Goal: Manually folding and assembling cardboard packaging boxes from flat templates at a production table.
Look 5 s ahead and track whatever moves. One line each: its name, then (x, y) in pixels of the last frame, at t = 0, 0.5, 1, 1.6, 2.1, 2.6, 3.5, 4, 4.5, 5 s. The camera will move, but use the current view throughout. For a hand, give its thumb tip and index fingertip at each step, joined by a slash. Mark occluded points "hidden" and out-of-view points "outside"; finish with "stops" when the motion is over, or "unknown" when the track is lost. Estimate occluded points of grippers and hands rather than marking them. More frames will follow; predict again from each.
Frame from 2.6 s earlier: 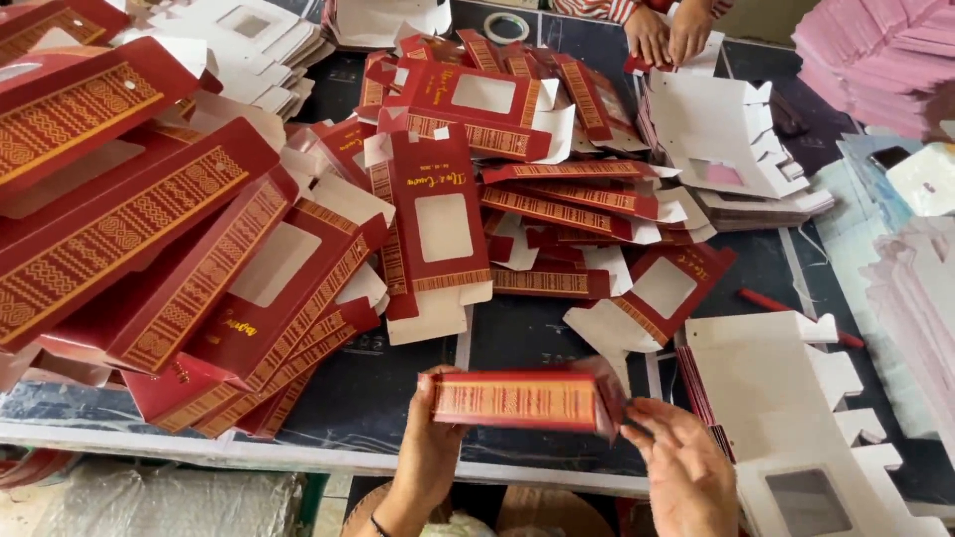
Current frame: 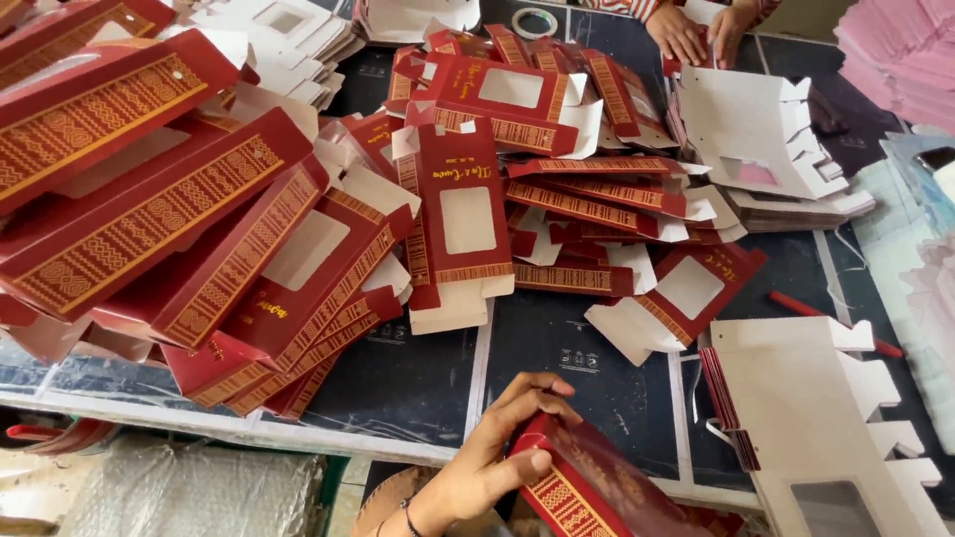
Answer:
red cardboard box with gold pattern: (597, 489) (604, 490) (602, 427) (588, 391) (563, 393) (553, 375) (524, 436) (319, 469) outside outside
left hand: (548, 447)/(578, 418) (558, 470)/(579, 420) (513, 477)/(510, 364) (481, 453)/(455, 340) (519, 384)/(496, 344) (512, 374)/(490, 333) (502, 504)/(507, 417) (292, 516)/(286, 468) outside outside

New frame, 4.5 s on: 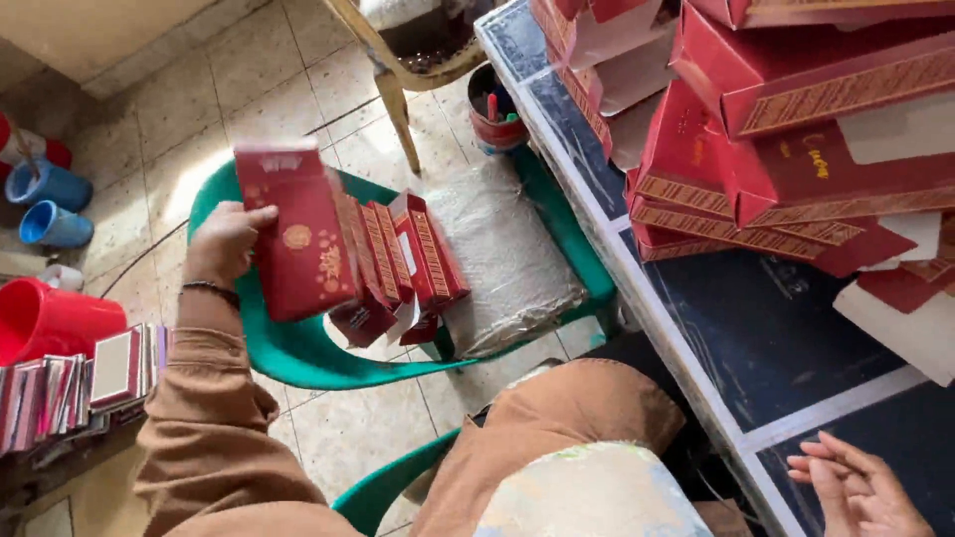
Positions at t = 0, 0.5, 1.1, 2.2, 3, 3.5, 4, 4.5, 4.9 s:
red cardboard box with gold pattern: (295, 231) (328, 244) hidden hidden hidden hidden hidden hidden hidden
red cardboard box with gold pattern: (922, 298) (922, 298) (922, 298) outside outside outside outside outside outside
left hand: (278, 214)/(281, 220) (376, 246)/(309, 193) (858, 392)/(862, 299) outside outside outside outside outside outside
right hand: (809, 463)/(812, 439) (829, 465)/(835, 444) (833, 468)/(827, 447) outside outside outside outside outside outside

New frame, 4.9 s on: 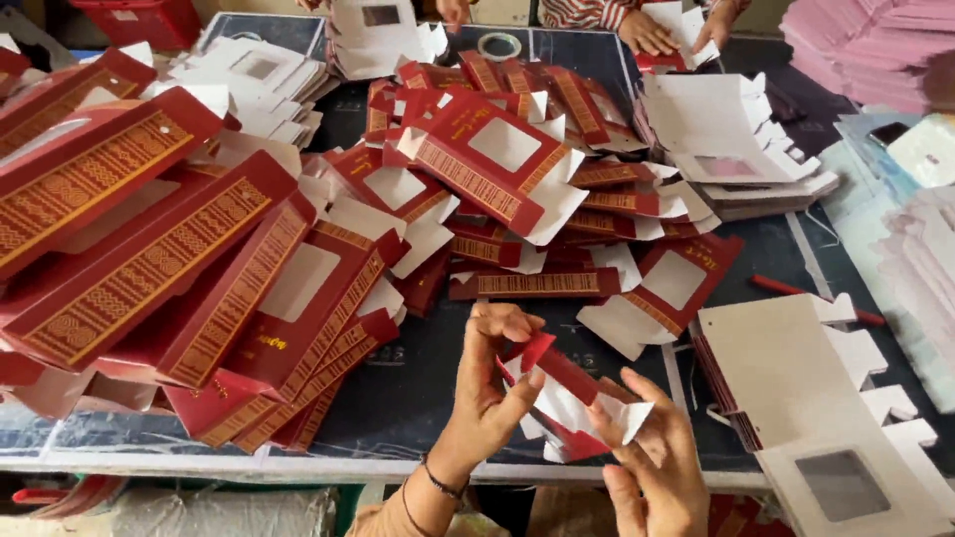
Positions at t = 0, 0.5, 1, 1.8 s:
red cardboard box with gold pattern: (567, 403) (609, 414) (607, 402) (631, 427)
left hand: (535, 365)/(527, 339) (575, 352)/(553, 345) (583, 317)/(586, 323) (613, 386)/(615, 368)
right hand: (606, 466)/(592, 410) (616, 495)/(631, 445) (594, 485)/(625, 447) (630, 452)/(649, 363)

